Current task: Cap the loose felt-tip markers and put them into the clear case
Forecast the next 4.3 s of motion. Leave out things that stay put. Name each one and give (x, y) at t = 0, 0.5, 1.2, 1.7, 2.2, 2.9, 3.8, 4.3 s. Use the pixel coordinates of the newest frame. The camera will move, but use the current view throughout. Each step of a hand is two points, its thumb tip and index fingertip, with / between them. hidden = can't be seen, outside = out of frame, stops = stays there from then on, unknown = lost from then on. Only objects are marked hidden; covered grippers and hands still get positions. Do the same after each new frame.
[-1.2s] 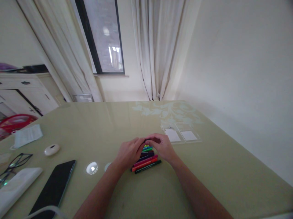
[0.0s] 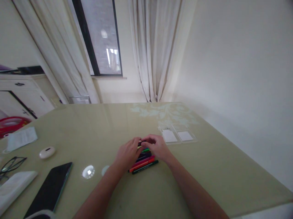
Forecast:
clear plastic marker case: (178, 135) (178, 135) (177, 135) (159, 144) (159, 144) (158, 144) (159, 143) (162, 145)
dark green marker: (146, 167) (147, 168) (133, 149) (126, 140) (127, 140) (143, 139) (151, 138) (147, 144)
pink marker: (143, 161) (149, 161) hidden hidden hidden (127, 141) stops
orange marker: (142, 165) (148, 164) (136, 143) (124, 139) (127, 136) (124, 143) stops
bright green marker: (145, 151) (148, 150) (130, 140) (121, 135) (120, 135) (117, 141) stops
yellow-green marker: (140, 147) (144, 147) hidden hidden hidden (114, 141) stops
light blue marker: hidden (148, 151) (130, 139) (119, 133) (118, 134) (114, 137) stops
black marker: (141, 142) hidden hidden (102, 153) (104, 152) (105, 148) stops
red marker: hidden (147, 142) (129, 134) (118, 129) stops
magenta marker: hidden (144, 144) hidden hidden (113, 131) (108, 139) stops
left hand: (143, 145)/(141, 142) (148, 154)/(142, 142) (135, 143)/(132, 138) (126, 138)/(115, 131) (126, 141)/(125, 136) (144, 143)/(142, 140) (147, 155)/(144, 139) (149, 157)/(148, 139)
right hand: (142, 143)/(141, 141) (158, 129)/(157, 131) (174, 132)/(176, 130) (159, 140)/(156, 136) (158, 140)/(156, 136) (146, 137)/(147, 136) (154, 131)/(154, 126) (148, 137)/(146, 131)

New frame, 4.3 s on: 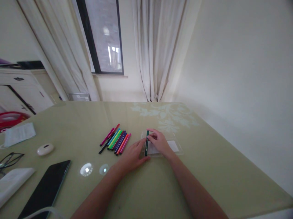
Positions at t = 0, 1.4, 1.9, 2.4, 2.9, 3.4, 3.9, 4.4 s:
pink marker: (125, 144) (129, 141) (146, 136) (153, 137) (152, 142) (148, 145) stops
left hand: (148, 157)/(148, 139) (128, 140)/(126, 141) (141, 139)/(139, 142) (148, 153)/(148, 137) (148, 159)/(149, 145) (148, 159)/(150, 145) stops
right hand: (148, 137)/(146, 130) (150, 136)/(147, 136) (146, 134)/(145, 133) (154, 129)/(154, 127) (150, 133)/(150, 130) (148, 138)/(146, 135) (148, 140)/(146, 140) (149, 140)/(146, 141)

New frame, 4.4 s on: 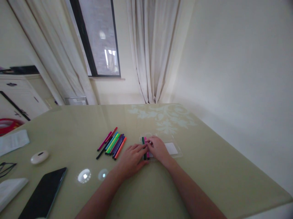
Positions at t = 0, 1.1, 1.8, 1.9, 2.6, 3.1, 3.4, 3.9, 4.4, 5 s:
orange marker: (120, 148) (131, 143) (135, 140) (142, 141) (148, 138) (147, 138) (148, 139) (152, 143) (149, 146) (149, 145)
left hand: (148, 160)/(150, 148) (129, 144)/(125, 147) (134, 142)/(131, 145) (139, 143)/(136, 145) (141, 146)/(143, 142) (140, 146)/(144, 145) (143, 148)/(146, 145) (148, 162)/(149, 151) (148, 162)/(153, 151) (149, 162)/(153, 152)
right hand: (147, 142)/(144, 143) (146, 154)/(145, 147) (143, 140)/(143, 139) (143, 140)/(141, 139) (150, 134)/(150, 130) (150, 133)/(150, 130) (151, 133)/(150, 129) (150, 135)/(151, 130) (150, 143)/(146, 140) (150, 139)/(146, 137)

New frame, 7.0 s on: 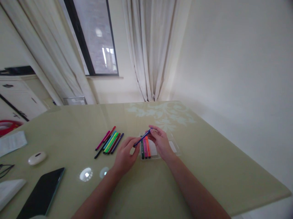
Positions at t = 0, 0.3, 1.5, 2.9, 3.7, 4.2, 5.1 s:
clear plastic marker case: (159, 146) (159, 146) (157, 146) (153, 146) stops
dark blue marker: (142, 138) (146, 138) (148, 147) (141, 140) stops
dark purple marker: (118, 144) (118, 144) (118, 144) (118, 144) (138, 139) (142, 140) (144, 145)
left hand: (139, 144)/(142, 139) (140, 148)/(146, 143) (149, 161)/(152, 148) (143, 150)/(143, 149) (141, 143)/(140, 141) (144, 148)/(147, 142) (147, 158)/(150, 149)
right hand: (150, 130)/(149, 127) (147, 131)/(147, 131) (149, 142)/(145, 140) (147, 140)/(146, 140) (144, 137)/(142, 136) (149, 132)/(147, 130) (147, 140)/(145, 134)

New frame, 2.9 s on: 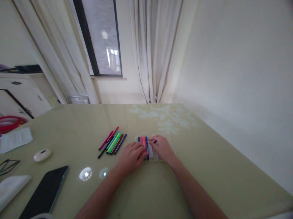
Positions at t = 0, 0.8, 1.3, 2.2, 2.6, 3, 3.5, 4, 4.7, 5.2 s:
dark purple marker: (120, 144) (145, 141) (148, 142) (149, 147) (149, 146) (149, 146) (150, 147) (149, 146) (151, 148) (151, 148)
brown marker: (118, 144) (118, 144) (118, 144) (118, 144) (118, 144) (118, 144) (118, 144) (118, 144) (122, 139) (144, 141)
left hand: (146, 152)/(146, 150) (144, 145)/(143, 143) (146, 150)/(149, 144) (149, 161)/(152, 152) (149, 160)/(153, 151) (149, 160)/(153, 151) (149, 160)/(154, 155) (150, 160)/(155, 155) (119, 143)/(118, 143) (144, 145)/(143, 143)
right hand: (150, 142)/(148, 142) (147, 138)/(145, 138) (152, 134)/(150, 132) (149, 142)/(148, 136) (151, 143)/(147, 137) (149, 143)/(146, 139) (150, 141)/(147, 140) (153, 143)/(148, 143) (154, 139)/(149, 138) (146, 138)/(145, 142)

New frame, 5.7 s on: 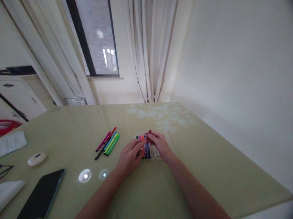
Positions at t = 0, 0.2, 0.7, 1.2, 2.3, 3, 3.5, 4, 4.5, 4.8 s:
clear plastic marker case: (154, 147) (154, 147) (154, 147) (154, 147) (154, 147) (142, 141) (141, 142) stops
brown marker: (146, 138) (152, 143) (151, 146) (150, 146) (148, 147) (137, 141) stops
bright green marker: (114, 145) (114, 145) (114, 145) (114, 145) (114, 145) (114, 145) (117, 139) (135, 136) (149, 138) (148, 140)
left hand: (143, 150)/(146, 142) (147, 156)/(148, 145) (148, 160)/(153, 149) (148, 160)/(154, 150) (148, 160)/(153, 150) (140, 152)/(142, 145) (113, 143)/(113, 142) (131, 140)/(130, 141) (144, 151)/(144, 145) (143, 155)/(143, 145)
right hand: (148, 135)/(145, 135) (153, 133)/(150, 135) (151, 140)/(148, 136) (151, 141)/(148, 139) (151, 136)/(151, 144) (152, 137)/(151, 134) (157, 141)/(154, 139) (146, 138)/(146, 139) (151, 132)/(149, 134) (149, 134)/(148, 134)

